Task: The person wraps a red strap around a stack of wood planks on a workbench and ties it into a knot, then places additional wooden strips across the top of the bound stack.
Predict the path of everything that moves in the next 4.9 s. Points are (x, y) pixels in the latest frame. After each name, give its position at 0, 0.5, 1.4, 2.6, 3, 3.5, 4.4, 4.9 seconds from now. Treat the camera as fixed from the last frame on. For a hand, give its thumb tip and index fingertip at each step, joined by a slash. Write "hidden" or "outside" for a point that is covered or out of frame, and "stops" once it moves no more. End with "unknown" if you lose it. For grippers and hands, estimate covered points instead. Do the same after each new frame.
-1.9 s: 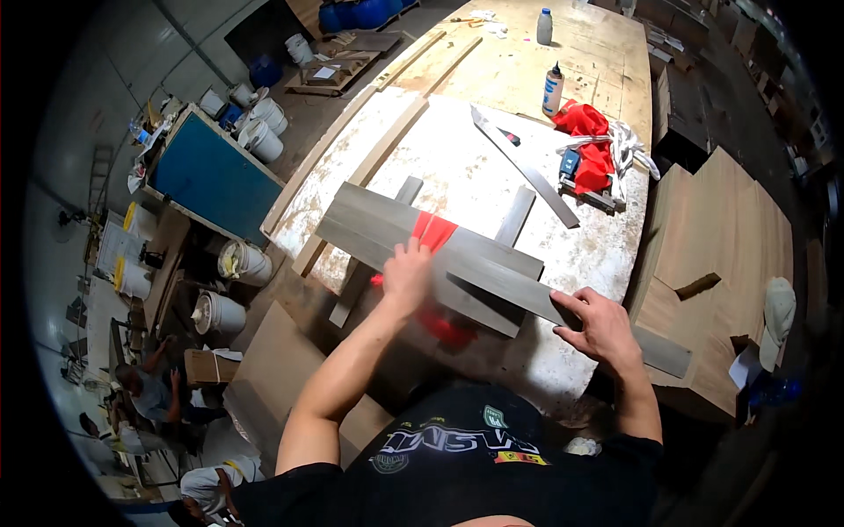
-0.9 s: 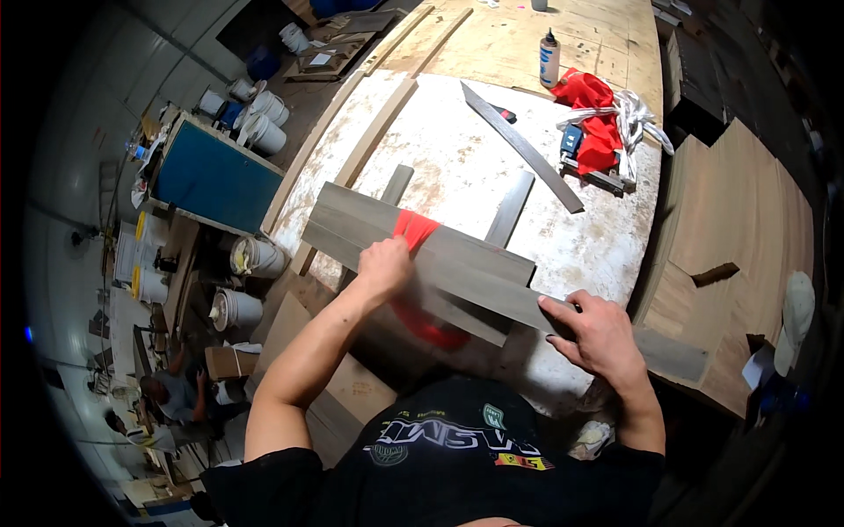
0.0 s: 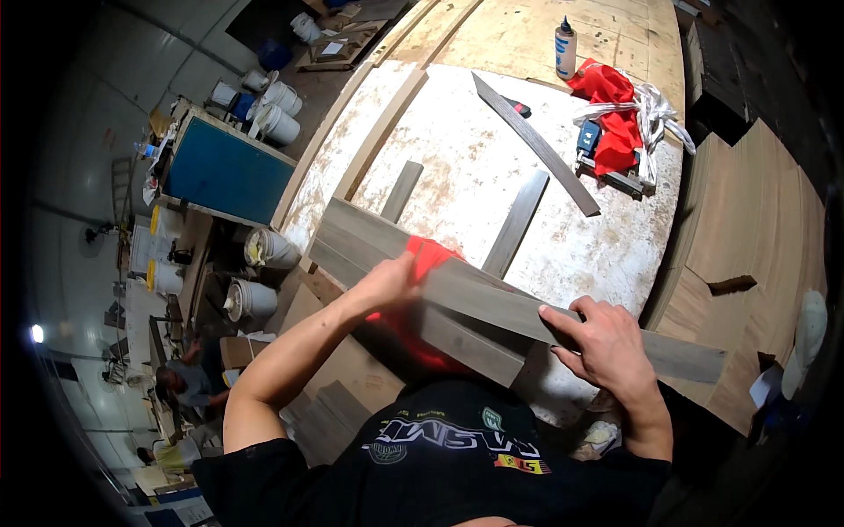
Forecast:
grey wooden strip: (564, 327) (565, 354) (563, 362) (570, 370) (560, 368) (540, 384) (491, 358) (492, 352)
red fabric strap: (426, 261) (427, 276) (428, 274) (428, 281) (429, 281) (425, 280) (414, 295) (418, 295)
left hand: (418, 280)/(410, 271) (423, 292)/(413, 279) (425, 289)/(411, 276) (426, 305)/(415, 300) (429, 305)/(421, 299) (426, 293)/(421, 298) (398, 292)/(393, 286) (404, 301)/(395, 299)
right hand: (562, 348)/(549, 312) (571, 379)/(562, 342) (565, 385)/(557, 351) (546, 376)/(527, 340) (540, 383)/(521, 345) (539, 409)/(529, 370) (512, 390)/(509, 362) (520, 389)/(515, 361)

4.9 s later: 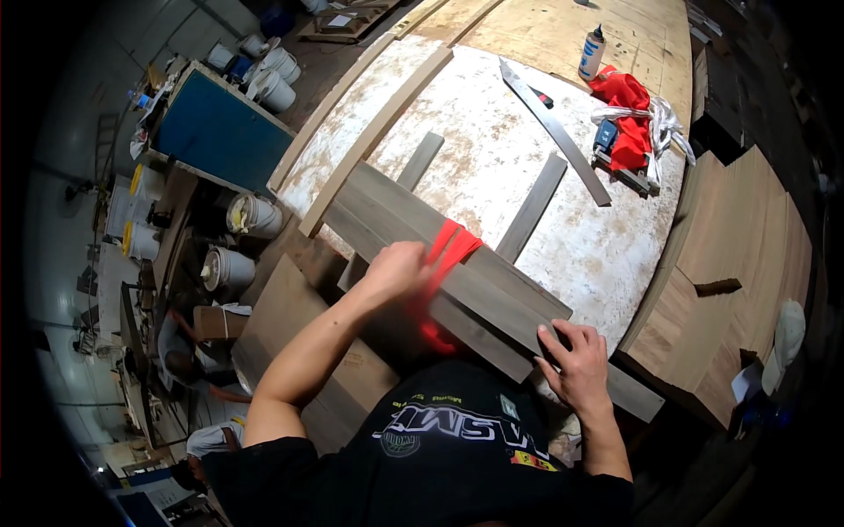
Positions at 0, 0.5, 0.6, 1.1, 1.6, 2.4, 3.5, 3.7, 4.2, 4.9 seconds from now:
grey wooden strip: (520, 321) (528, 328) (529, 328) (533, 332) (537, 340) (549, 347) (545, 342) (539, 339) (549, 343) (514, 326)
right hand: (545, 360)/(544, 330) (550, 357)/(548, 327) (551, 358)/(548, 327) (552, 358)/(549, 327) (556, 362)/(554, 331) (563, 354)/(556, 329) (564, 354)/(555, 327) (559, 352)/(550, 325) (558, 351)/(546, 321) (531, 344)/(529, 318)

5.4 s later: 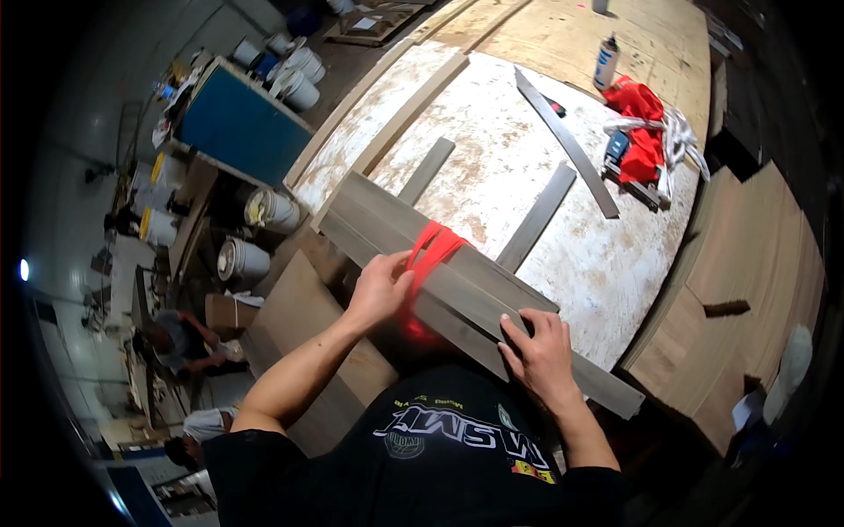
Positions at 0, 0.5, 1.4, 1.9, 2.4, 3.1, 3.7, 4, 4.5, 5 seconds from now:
grey wooden strip: (498, 321) (472, 299) (434, 286) (440, 266) (440, 272) (446, 267) hidden hidden hidden hidden
red fabric strap: (426, 261) (436, 262) (446, 282) stops
left hand: (411, 272)/(409, 251) (418, 280)/(408, 253) (390, 265)/(412, 200) (401, 249)/(411, 206) (366, 197)/(368, 169) (359, 166)/(380, 163) (346, 159)/(368, 159) (352, 309)/(359, 308) (383, 434)/(387, 437) (355, 396)/(342, 396)
right hand: (507, 346)/(507, 318) (475, 322)/(470, 296) (455, 303)/(472, 252) (481, 299)/(502, 260) (529, 323)/(564, 293) (605, 294)/(588, 279) (600, 261)/(623, 245) (360, 290)/(359, 276) (361, 382)/(368, 369) (437, 404)/(449, 401)

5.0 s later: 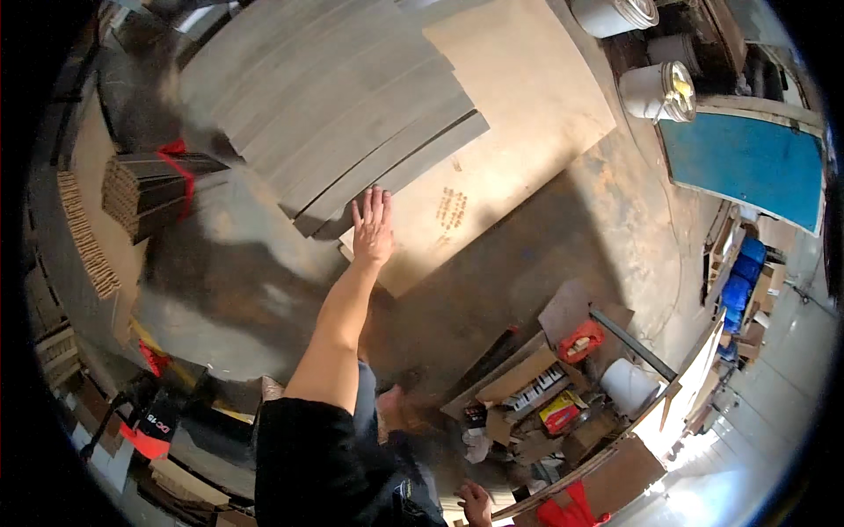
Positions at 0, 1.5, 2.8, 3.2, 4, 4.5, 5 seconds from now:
grey wooden strip: (402, 178) (542, 441) outside outside (491, 508) (485, 514) (472, 518)
red fabric strap: (572, 510) (572, 510) (599, 501) stops
left hand: (388, 226)/(385, 196) (450, 506)/(471, 483) (595, 510)/(599, 501) (597, 512)/(596, 504) (600, 502)/(599, 499) (592, 511)/(594, 506) (596, 509)/(595, 508)
right hand: (467, 481)/(462, 479) (539, 509)/(565, 493) outside outside outside outside outside

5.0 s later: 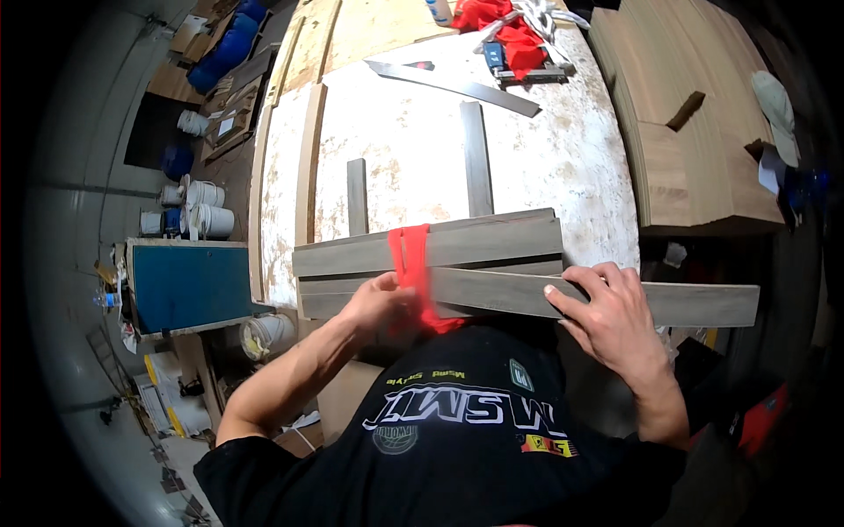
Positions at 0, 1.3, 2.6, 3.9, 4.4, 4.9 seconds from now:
grey wooden strip: (596, 298) (606, 276) (583, 297) (604, 300) (602, 297) (609, 285)
left hand: (416, 290)/(419, 288) (425, 301)/(421, 291) (428, 305)/(425, 293) (434, 311)/(424, 294) stops
right hand: (570, 315)/(557, 292) (561, 295)/(540, 274) (558, 318)/(546, 291) (593, 324)/(579, 294) (585, 322)/(571, 293) (573, 297)/(549, 282)

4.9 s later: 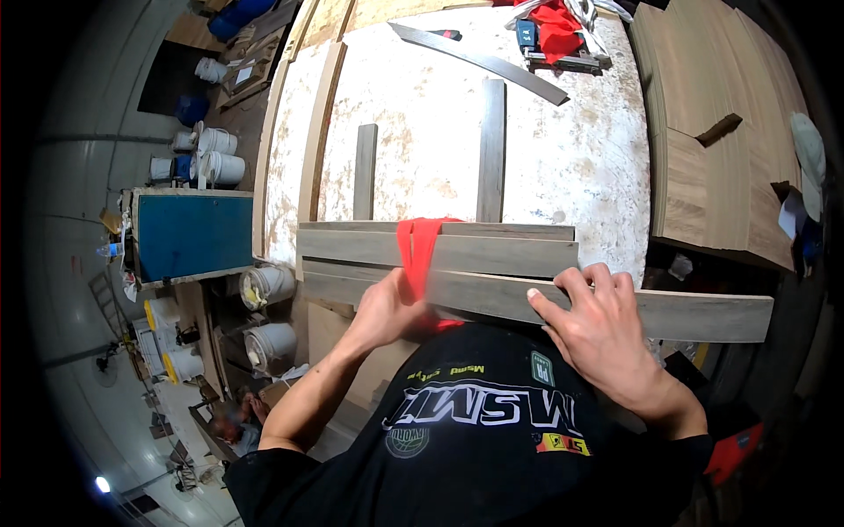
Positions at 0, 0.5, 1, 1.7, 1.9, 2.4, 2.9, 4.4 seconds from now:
grey wooden strip: (604, 310) (577, 317) (592, 327) (573, 312) (575, 310) (573, 303) (570, 297) (532, 287)
right hand: (565, 313)/(543, 293) (550, 333)/(539, 306) (555, 332)/(541, 309) (546, 330)/(538, 304) (550, 328)/(541, 301) (547, 321)/(535, 297) (614, 315)/(620, 269) (619, 310)/(620, 261)

